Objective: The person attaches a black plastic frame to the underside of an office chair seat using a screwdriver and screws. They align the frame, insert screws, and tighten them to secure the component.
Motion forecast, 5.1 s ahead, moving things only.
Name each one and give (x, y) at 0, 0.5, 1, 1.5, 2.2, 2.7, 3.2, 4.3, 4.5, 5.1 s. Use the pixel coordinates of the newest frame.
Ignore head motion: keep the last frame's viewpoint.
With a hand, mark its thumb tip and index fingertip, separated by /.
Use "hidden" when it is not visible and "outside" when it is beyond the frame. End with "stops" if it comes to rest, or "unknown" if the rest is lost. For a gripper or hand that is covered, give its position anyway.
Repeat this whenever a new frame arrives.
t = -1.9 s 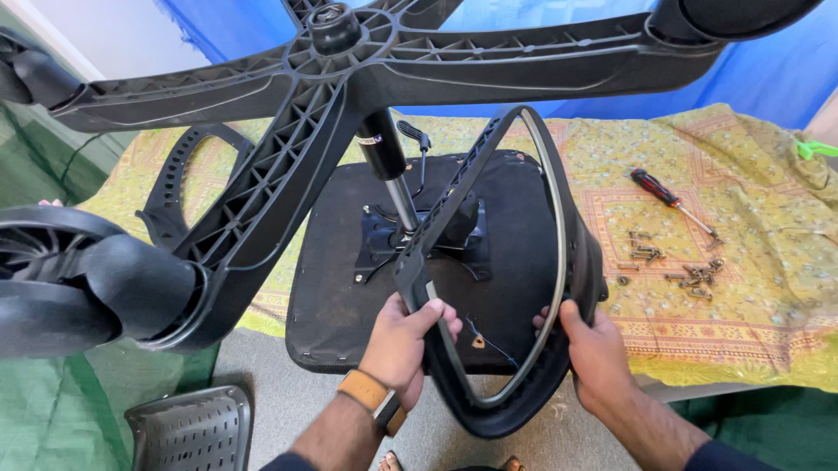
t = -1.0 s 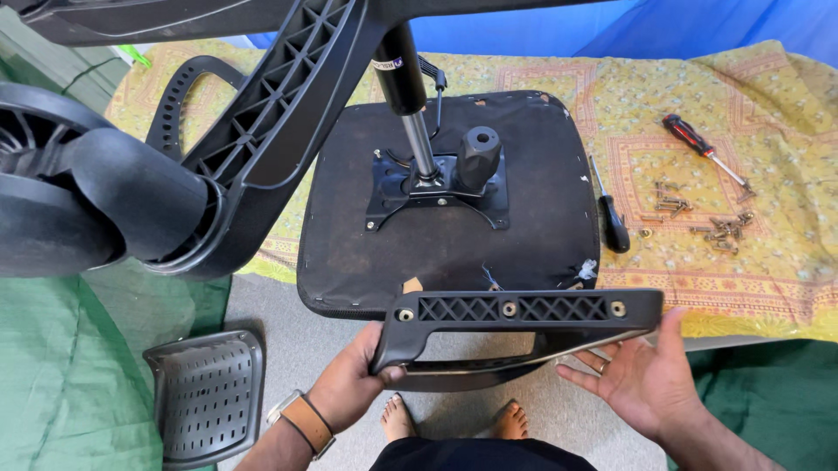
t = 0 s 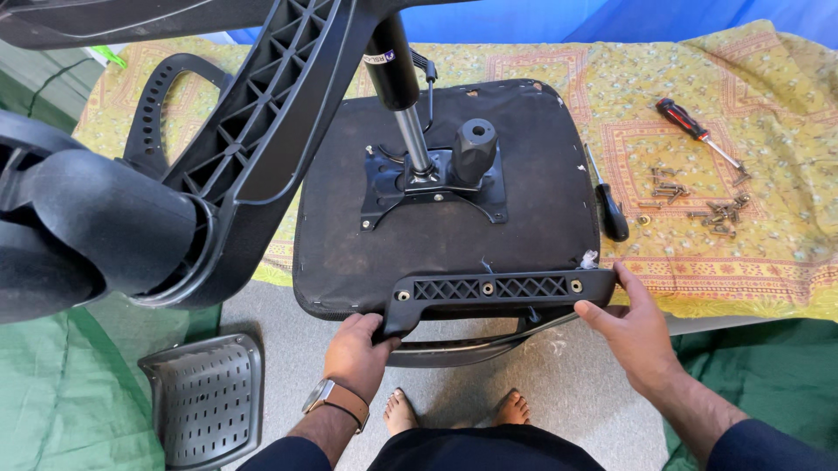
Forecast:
black plastic armrest frame: (495, 309) (508, 327) (496, 318) (493, 310) (501, 301) (500, 303) (516, 301) (522, 298) (517, 299) (512, 296)
left hand: (396, 343)/(386, 325) (403, 365)/(392, 346) (400, 358)/(388, 344) (397, 348)/(389, 334) (402, 333)/(391, 318) (403, 338)/(389, 321) (517, 324)/(511, 258) (514, 310)/(512, 270) stops
right hand: (581, 305)/(614, 264) (609, 340)/(637, 294) (587, 317)/(587, 278) (586, 307)/(589, 266) (588, 298)/(595, 254) (588, 304)/(597, 262) (588, 300)/(607, 257) (666, 235)/(668, 232) (675, 194)/(674, 189) (659, 183)/(654, 182)

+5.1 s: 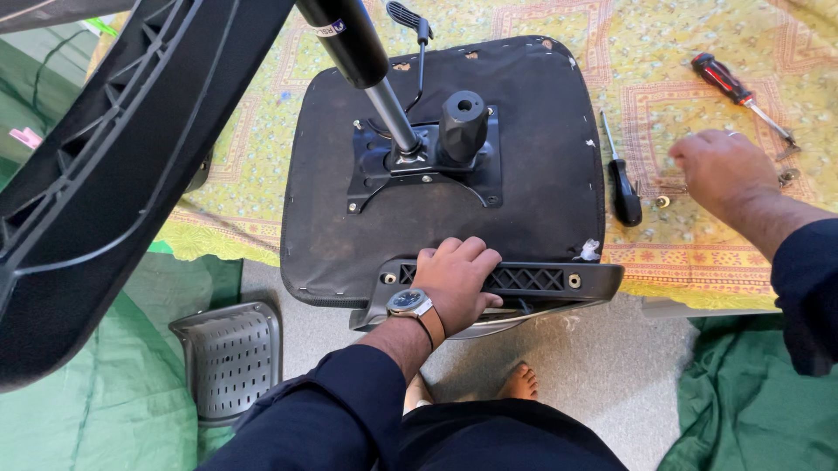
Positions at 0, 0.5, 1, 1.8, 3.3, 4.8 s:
black plastic armrest frame: (500, 290) (509, 297) (478, 308) (485, 306) (561, 254) (429, 203)
silver screw: hidden (574, 256) hidden hidden (777, 222) hidden
left hand: (499, 305)/(497, 260) (493, 312)/(497, 268) (492, 309)/(491, 263) (495, 314)/(493, 264) (539, 344)/(487, 276) (504, 232)/(453, 171)
right hand: (682, 160)/(677, 157) (597, 253)/(581, 241) unknown

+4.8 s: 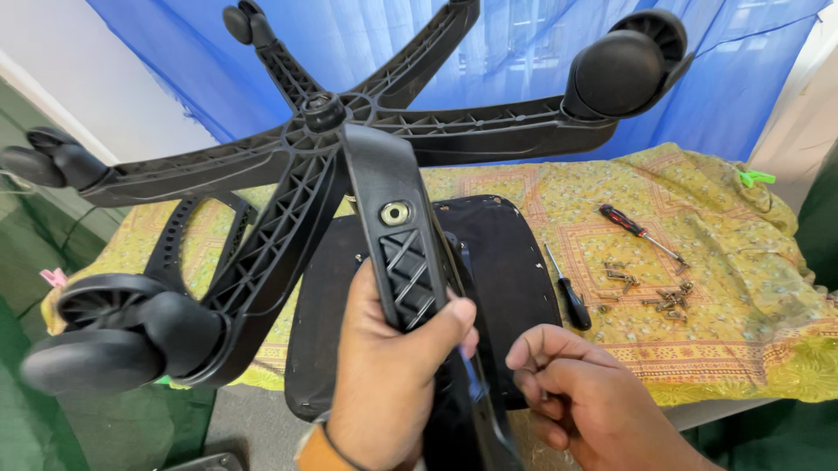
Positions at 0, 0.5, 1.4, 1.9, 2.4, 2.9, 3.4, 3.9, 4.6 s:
black plastic armrest frame: (426, 294) (476, 325) (587, 327) (699, 317) (602, 369) (526, 352) (518, 363) (526, 323) (467, 334)
left hand: (466, 307)/(437, 278) (455, 267)/(473, 264) (452, 324)/(470, 266) (518, 350)/(513, 268) (501, 301)/(505, 253) (447, 271)/(487, 244) (454, 262)/(480, 260) (565, 321)/(546, 290) (523, 387)/(504, 351)
right hand: (538, 382)/(520, 369) outside/(510, 416) (731, 358)/(717, 292) outside (772, 429)/(740, 354) (642, 463)/(599, 419) outside/(568, 443) outside/(539, 435) outside/(530, 427)

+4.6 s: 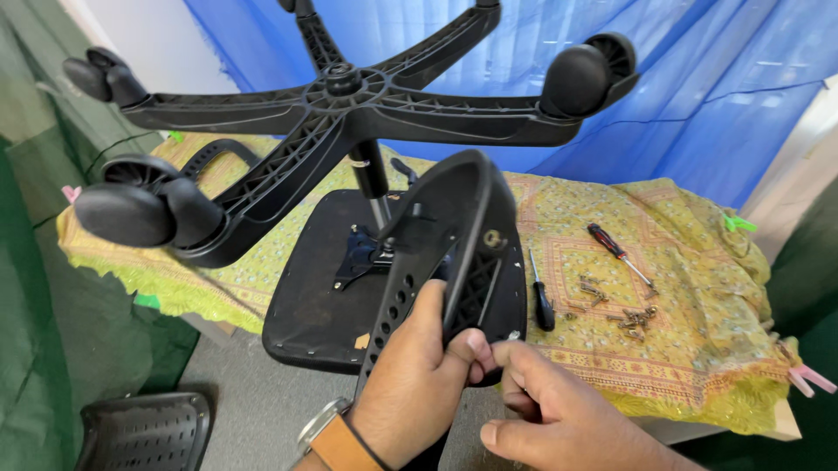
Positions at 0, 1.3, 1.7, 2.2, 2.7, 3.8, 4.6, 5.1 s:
black plastic armrest frame: (439, 281) (504, 330) (539, 328) (569, 297) (591, 301) (559, 315) (269, 401) (85, 389)
left hand: (477, 333)/(468, 303) (441, 398)/(437, 351) (463, 371)/(451, 298) (390, 275)/(484, 259) (372, 266)/(459, 211) (387, 312)/(423, 239) (52, 449)/(146, 344) outside
right hand: (486, 435)/(480, 382) (609, 258)/(598, 265) (582, 281)/(554, 274) (706, 268)/(635, 258) (722, 334)/(610, 267) (688, 336)/(579, 268) (374, 421)/(332, 321) (171, 393)/(207, 319)

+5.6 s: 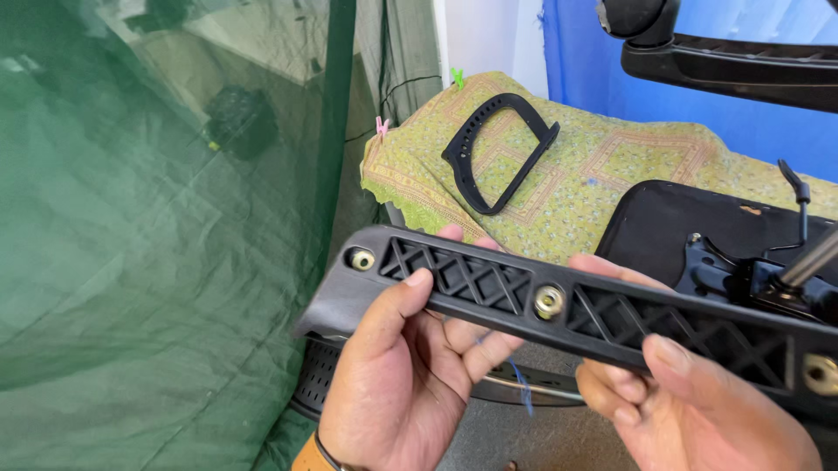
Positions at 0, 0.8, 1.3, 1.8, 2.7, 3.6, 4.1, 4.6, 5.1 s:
black plastic armrest frame: (557, 311) (547, 197) (455, 141) (480, 153) (494, 162) (542, 174) (509, 140) (518, 139) (501, 160)
left hand: (419, 276)/(461, 233) (435, 143)/(480, 124) (378, 109)/(429, 98) unknown
right hand: (662, 342)/(592, 286) (679, 258)/(651, 271) (542, 195)/(534, 203) (545, 92)/(549, 82) (463, 277)/(560, 208) (629, 324)/(689, 281) (579, 256)/(644, 205) (585, 239)/(648, 195) (526, 262)/(735, 207)

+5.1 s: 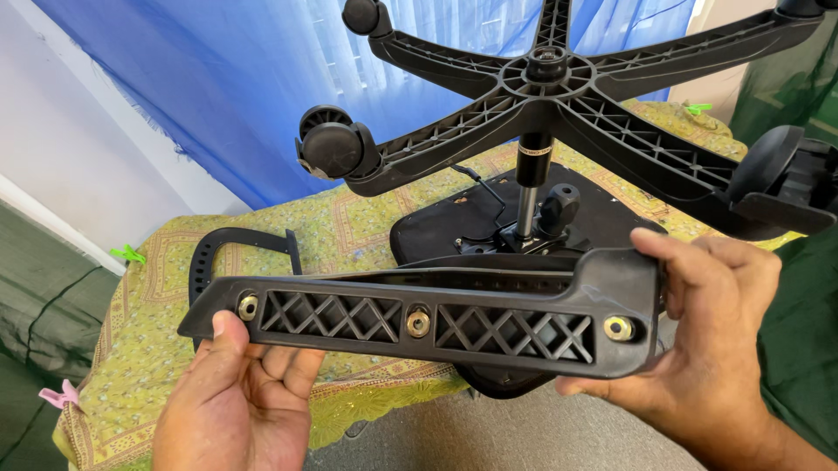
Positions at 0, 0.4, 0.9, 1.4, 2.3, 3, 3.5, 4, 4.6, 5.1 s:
black plastic armrest frame: (426, 314) (420, 343) (456, 341) (486, 328) (430, 288) (432, 280) (413, 292) stops
black plastic armrest frame: (242, 264) (242, 264) (242, 264) (242, 264) (181, 269) (212, 257) (180, 330) (177, 404) (528, 339) (599, 359)
left hand: (221, 318)/(250, 298) (270, 314)/(294, 307) (395, 325)/(418, 316) (343, 339)/(325, 333) (333, 357)/(308, 353) (244, 335)/(216, 343) (149, 424)/(132, 410) outside/(50, 463) (361, 386)/(348, 336) (405, 368)/(403, 307)
right hand: (553, 376)/(637, 236) (540, 407)/(535, 305) (550, 419)/(542, 375) (572, 392)/(570, 361) (484, 263)/(488, 268) (493, 324)/(491, 321) (442, 321)/(436, 303) (464, 322)/(460, 275) (704, 366)/(726, 344) (778, 421)/outside

